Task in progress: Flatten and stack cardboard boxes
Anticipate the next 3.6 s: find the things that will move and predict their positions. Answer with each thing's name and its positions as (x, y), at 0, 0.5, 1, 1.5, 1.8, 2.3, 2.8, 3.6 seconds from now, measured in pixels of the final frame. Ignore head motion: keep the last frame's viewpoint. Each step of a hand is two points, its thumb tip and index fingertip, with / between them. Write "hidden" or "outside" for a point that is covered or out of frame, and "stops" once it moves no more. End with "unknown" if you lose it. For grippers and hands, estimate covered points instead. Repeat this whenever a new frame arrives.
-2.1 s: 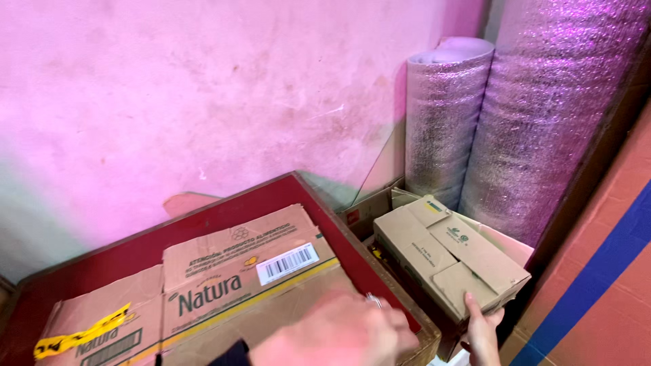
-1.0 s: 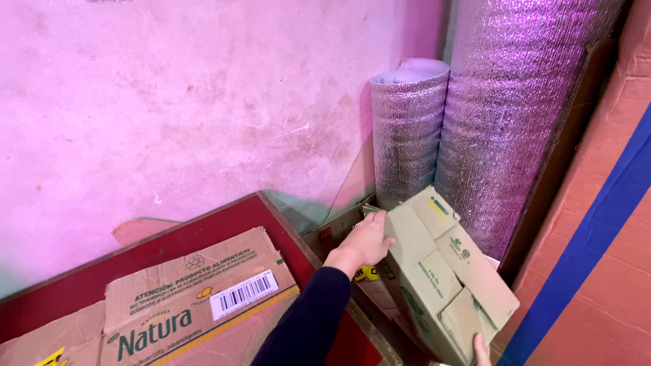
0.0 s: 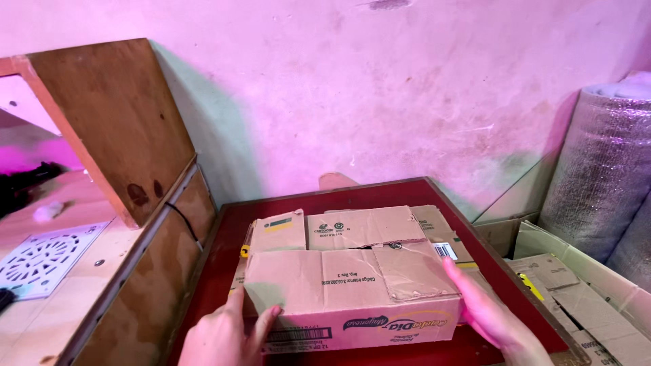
Cada Día mayonnaise cardboard box: (348, 277) (352, 278) (350, 263) (344, 235) (331, 221) (326, 225) (326, 245) (356, 260)
left hand: (277, 307)/(244, 300) (321, 316)/(296, 244) (309, 342)/(257, 290) (247, 312)/(222, 272) (236, 274)/(228, 235) (284, 295)/(279, 271) (292, 345)/(263, 338) (251, 321)/(282, 295)
right hand: (447, 258)/(432, 254) (405, 251)/(386, 213) (411, 184)/(423, 212) (475, 248)/(452, 224) (394, 265)/(413, 194) (404, 248)/(394, 183) (433, 223)/(395, 187) (500, 279)/(467, 255)

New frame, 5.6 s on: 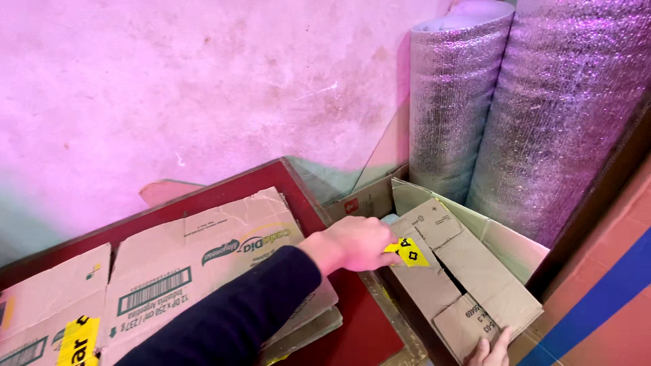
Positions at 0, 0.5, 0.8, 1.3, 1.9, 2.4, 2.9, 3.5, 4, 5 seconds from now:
cardboard box with yellow Acindar tape: (458, 280) (511, 291) (537, 254) (66, 250) outside (43, 345) outside outside outside outside
left hand: (401, 260)/(390, 249) (470, 286)/(459, 246) (474, 258)/(471, 204) outside outside outside outside outside outside outside

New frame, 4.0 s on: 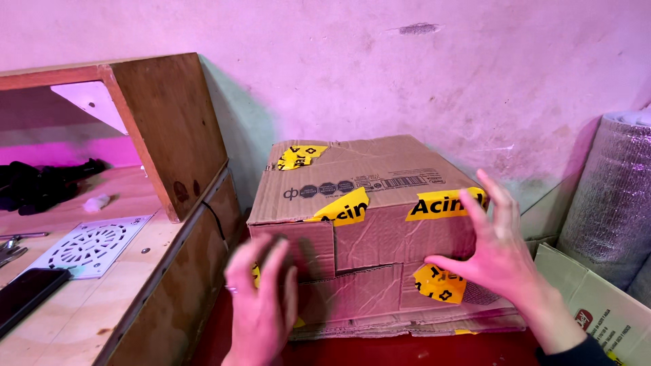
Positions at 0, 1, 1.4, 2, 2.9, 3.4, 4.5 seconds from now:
cardboard box with yellow Acindar tape: (371, 229) (358, 250) (358, 225) (363, 264) (372, 265) stops
left hand: (291, 268)/(277, 243) (314, 329)/(233, 316) (224, 277)/(233, 237) (281, 328)/(307, 303) (226, 235)/(285, 229) (202, 244)/(235, 226) (221, 235)/(251, 223)
right hand: (429, 261)/(462, 186) (482, 226)/(431, 195) (498, 220)/(451, 192) (528, 299)/(487, 271) (494, 222)/(473, 249) (504, 206)/(458, 197) (476, 207)/(444, 204)

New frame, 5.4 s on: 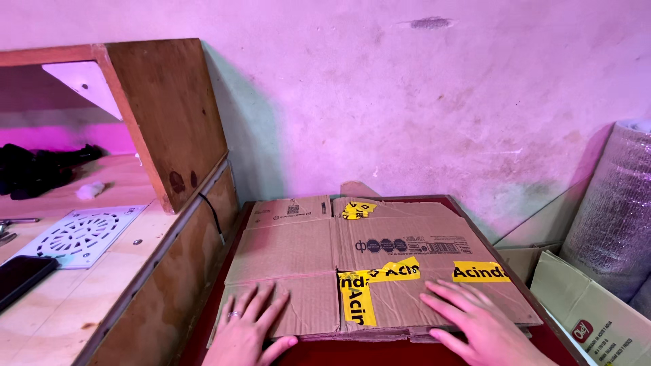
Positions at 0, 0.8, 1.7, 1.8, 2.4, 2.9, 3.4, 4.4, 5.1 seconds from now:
cardboard box with yellow Acindar tape: (371, 266) (383, 227) (396, 227) (398, 222) (382, 238) (387, 243) (401, 252) (396, 254) (402, 257)
left hand: (298, 340)/(288, 292) (233, 271)/(228, 265) (209, 242)/(222, 258) (211, 241)/(214, 244) (293, 241)/(267, 221) (299, 247)/(286, 234) (311, 256)/(313, 228) (334, 208)/(336, 198) (319, 190)/(326, 192)
right hand: (430, 335)/(421, 295) (480, 173)/(480, 161) (420, 117)/(411, 92) (420, 119)/(410, 95) (411, 133)/(416, 128) (426, 132)/(428, 129) (431, 200)/(418, 195) (345, 234)/(353, 221) (359, 229)/(348, 217)

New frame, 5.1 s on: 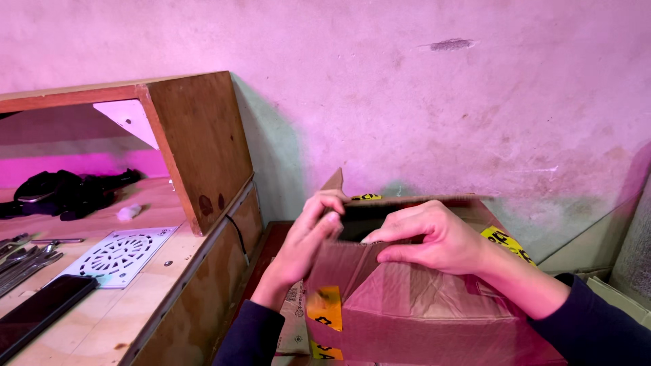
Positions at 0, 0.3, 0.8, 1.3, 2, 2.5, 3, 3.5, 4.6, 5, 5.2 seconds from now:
cardboard box with yellow Acindar tape: (422, 285) (424, 283) (417, 280) (431, 268) (397, 224) (407, 275) (406, 273) (407, 272) (401, 283) (406, 283) (410, 282)
left hand: (337, 215)/(343, 217) (338, 241)/(359, 232) (337, 257)/(322, 213) (305, 212)/(325, 215) (305, 303)/(281, 239) (326, 310)/(305, 277) (317, 305)/(305, 280) (316, 308)/(308, 286) (319, 303)/(288, 254) (339, 315)/(294, 251) (333, 279)/(336, 249)
right hand: (376, 256)/(365, 244) (365, 241)/(354, 220) (385, 245)/(376, 214) (511, 194)/(480, 213) (499, 277)/(515, 220) (544, 272)/(566, 229) (471, 247)/(469, 220) (454, 144)/(444, 163) (448, 202)/(448, 183) (444, 254)/(432, 224) (413, 259)/(397, 236)

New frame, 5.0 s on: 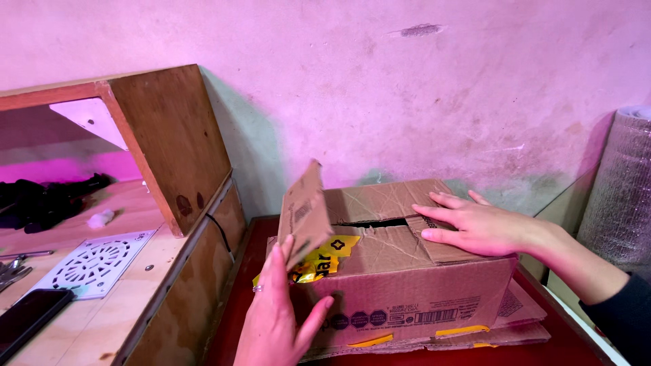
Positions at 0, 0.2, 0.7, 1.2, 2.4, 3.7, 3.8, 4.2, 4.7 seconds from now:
cardboard box with yellow Acindar tape: (392, 264) (395, 263) (389, 264) (391, 268) (394, 262) (383, 263) (384, 264) (388, 261) (470, 241)
left hand: (330, 301)/(281, 243) (322, 266)/(322, 238) (320, 225)/(325, 216) (311, 215)/(315, 210) (333, 250)/(343, 250) (276, 248)/(312, 259) (278, 254)/(313, 267) (272, 296)/(295, 303) (327, 288)/(333, 205)
right hand: (425, 233)/(413, 206) (397, 241)/(380, 220) (333, 232)/(331, 223) (337, 232)/(324, 215) (342, 235)/(332, 216) (472, 209)/(449, 224) (474, 211)/(447, 228) (501, 244)/(466, 259) (613, 276)/(556, 271)

